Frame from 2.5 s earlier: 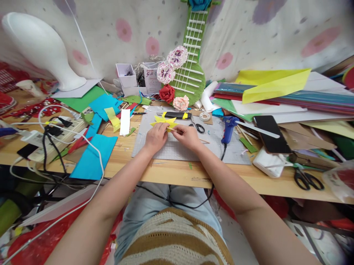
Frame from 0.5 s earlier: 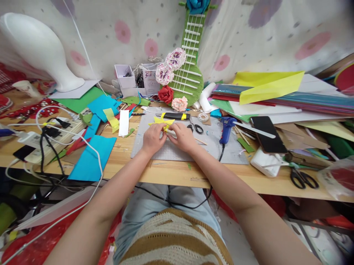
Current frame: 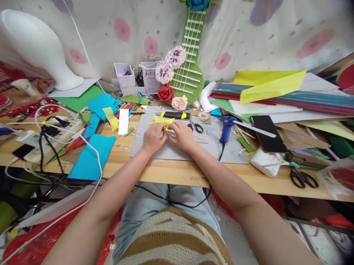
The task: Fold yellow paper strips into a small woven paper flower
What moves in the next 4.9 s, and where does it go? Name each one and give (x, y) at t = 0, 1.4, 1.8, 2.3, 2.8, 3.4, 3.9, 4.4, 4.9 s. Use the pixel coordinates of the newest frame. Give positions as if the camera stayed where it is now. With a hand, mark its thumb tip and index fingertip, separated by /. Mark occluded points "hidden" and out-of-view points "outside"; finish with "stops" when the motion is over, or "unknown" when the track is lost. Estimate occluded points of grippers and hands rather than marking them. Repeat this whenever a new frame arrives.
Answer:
left hand: (164, 133)/(166, 127) (165, 133)/(168, 128) (165, 133)/(167, 128) (165, 133)/(167, 129) (163, 132)/(165, 131) (164, 134)/(163, 135) stops

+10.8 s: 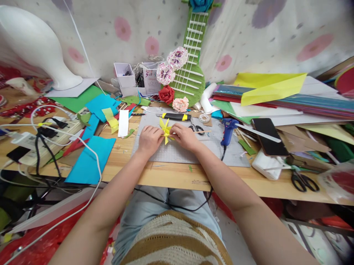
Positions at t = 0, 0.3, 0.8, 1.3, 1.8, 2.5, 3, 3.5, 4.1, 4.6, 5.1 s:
left hand: (164, 135)/(163, 135) (163, 135)/(162, 137) (166, 134)/(162, 133) (162, 134)/(161, 136) (158, 132)/(159, 126) (166, 137)/(164, 134) (165, 136)/(163, 135) (165, 136)/(163, 135) (164, 136)/(162, 135) (164, 135)/(162, 135) (164, 136)/(159, 137)

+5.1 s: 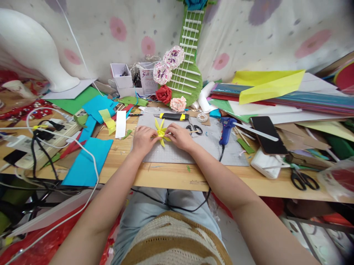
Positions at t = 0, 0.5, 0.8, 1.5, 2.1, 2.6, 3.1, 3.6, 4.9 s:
yellow paper flower on a thin wooden stick: (161, 134) (161, 135) (160, 134) (163, 124) (160, 124) (160, 123) (158, 125) (161, 128) (162, 136)
left hand: (162, 137)/(156, 137) (161, 138)/(157, 136) (159, 136)/(155, 138) (165, 134)/(162, 130) (158, 132)/(158, 135) (157, 130)/(156, 131) (157, 130)/(156, 131) (158, 134)/(156, 132) (163, 139)/(158, 139)
right hand: (165, 135)/(166, 136) (164, 136)/(164, 136) (164, 136)/(164, 135) (167, 128)/(167, 129) (163, 130)/(164, 131) (163, 131)/(165, 133) (162, 131)/(164, 133) (168, 133)/(169, 134) (165, 137)/(166, 138)

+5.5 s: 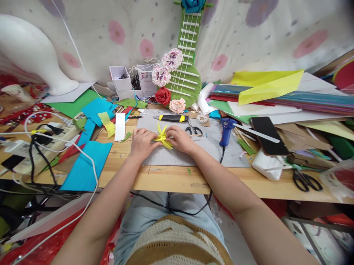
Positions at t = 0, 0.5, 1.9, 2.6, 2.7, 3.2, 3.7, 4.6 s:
yellow paper flower on a thin wooden stick: (162, 138) (162, 131) (163, 132) (163, 134) (162, 133) (159, 130) stops
left hand: (163, 142)/(158, 139) (157, 134)/(156, 131) (161, 134)/(157, 129) (161, 134)/(157, 135) (159, 133)/(155, 135) (156, 131)/(152, 134) (161, 134)/(156, 134) (156, 134)/(153, 135)
right hand: (165, 139)/(166, 140) (167, 134)/(167, 135) (166, 134)/(166, 134) (165, 136)/(165, 132) (166, 134)/(167, 131) (162, 133)/(162, 134) (164, 131)/(163, 133) (164, 131)/(164, 132)

